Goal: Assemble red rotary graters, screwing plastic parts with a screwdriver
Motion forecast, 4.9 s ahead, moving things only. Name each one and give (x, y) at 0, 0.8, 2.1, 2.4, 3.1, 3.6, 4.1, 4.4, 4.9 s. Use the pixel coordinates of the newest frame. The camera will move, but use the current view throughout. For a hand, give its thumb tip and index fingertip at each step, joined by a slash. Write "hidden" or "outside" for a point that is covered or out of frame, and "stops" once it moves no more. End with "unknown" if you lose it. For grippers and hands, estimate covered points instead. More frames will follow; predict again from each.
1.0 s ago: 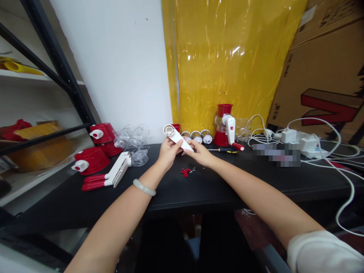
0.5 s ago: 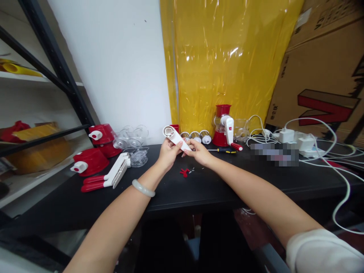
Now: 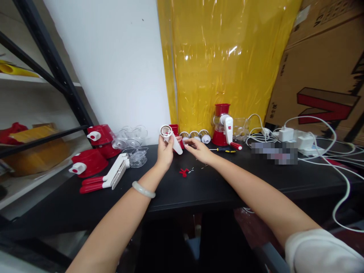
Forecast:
white crank handle with red grip: (172, 140) (177, 152) (175, 156) (175, 157) (171, 161) stops
black and yellow screwdriver: (218, 150) (216, 150) (225, 145) (226, 146) (217, 143) (214, 144) (210, 140) (205, 141) (205, 141)
left hand: (174, 136)/(171, 135) (181, 155)/(177, 153) (176, 161)/(173, 156) (176, 161)/(173, 156) (188, 154)/(187, 150) (187, 153)/(186, 155) (177, 142)/(181, 143) (173, 141)/(177, 141) (173, 141)/(176, 141)
right hand: (185, 146)/(183, 142) (223, 149)/(221, 150) (229, 135)/(237, 142) (230, 136)/(238, 143) (225, 133)/(230, 140) (223, 133)/(228, 141) (222, 131)/(224, 138) (217, 133)/(216, 139) (217, 133)/(216, 140)

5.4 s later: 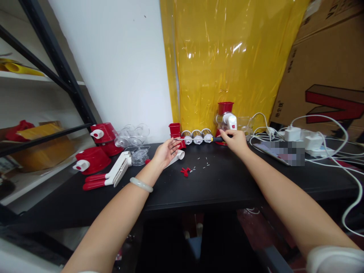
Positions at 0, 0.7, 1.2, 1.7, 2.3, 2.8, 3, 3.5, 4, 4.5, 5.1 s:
left hand: (174, 139)/(177, 140) (173, 139)/(176, 140) (182, 145)/(186, 148) (195, 161)/(194, 162) (196, 167)/(193, 167) (192, 157)/(190, 158) (187, 155)/(185, 155) (192, 165)/(190, 163) (191, 164)/(189, 164) (190, 163)/(189, 162) (189, 161)/(189, 161)
right hand: (220, 131)/(219, 138) (221, 131)/(219, 137) (224, 129)/(222, 134) (222, 130)/(222, 136) (223, 130)/(222, 136) (223, 130)/(223, 135) (224, 130)/(224, 135) (225, 130)/(226, 137) stops

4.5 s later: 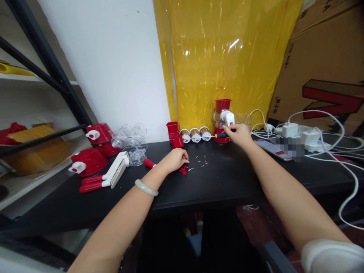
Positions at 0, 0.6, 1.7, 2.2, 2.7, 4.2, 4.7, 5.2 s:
white crank handle with red grip: (164, 158) (164, 158) (164, 158) (164, 158) (164, 158) (170, 157) (163, 146) (164, 146)
small silver screw: hidden hidden (172, 139) (173, 140) (173, 140) (178, 134) (177, 134) (173, 137)
left hand: (188, 162)/(188, 160) (188, 160)/(187, 160) (170, 137)/(169, 138) (172, 137)/(169, 139) (172, 137)/(170, 139) (177, 161)/(177, 153) (167, 144)/(164, 137) (168, 143)/(165, 136)
right hand: (223, 127)/(224, 134) (224, 127)/(225, 134) (219, 129)/(218, 135) (218, 129)/(217, 135) (218, 129)/(217, 136) (224, 127)/(223, 133) (223, 127)/(221, 133) (220, 129)/(219, 135)

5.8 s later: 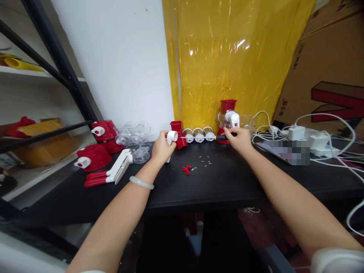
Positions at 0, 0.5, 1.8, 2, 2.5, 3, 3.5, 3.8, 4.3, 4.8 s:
right hand: (224, 130)/(223, 136) (225, 129)/(223, 136) (223, 130)/(223, 136) (220, 131)/(221, 136) (222, 136)/(221, 129) (222, 129)/(223, 129) (225, 136)/(226, 124) (225, 136)/(224, 124) (222, 130)/(222, 127) (223, 130)/(222, 128)

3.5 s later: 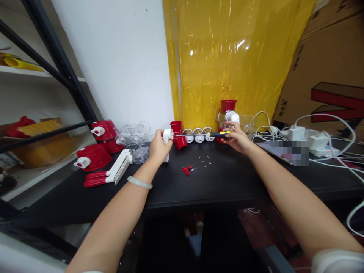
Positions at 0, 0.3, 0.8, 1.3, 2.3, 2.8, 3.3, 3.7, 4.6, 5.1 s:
right hand: (225, 136)/(226, 124) (225, 137)/(224, 124) (223, 131)/(223, 127) (223, 130)/(222, 128) (221, 131)/(221, 129) (224, 133)/(224, 124) (223, 130)/(223, 127) (224, 134)/(223, 126) (224, 133)/(223, 126) (222, 129)/(221, 128)

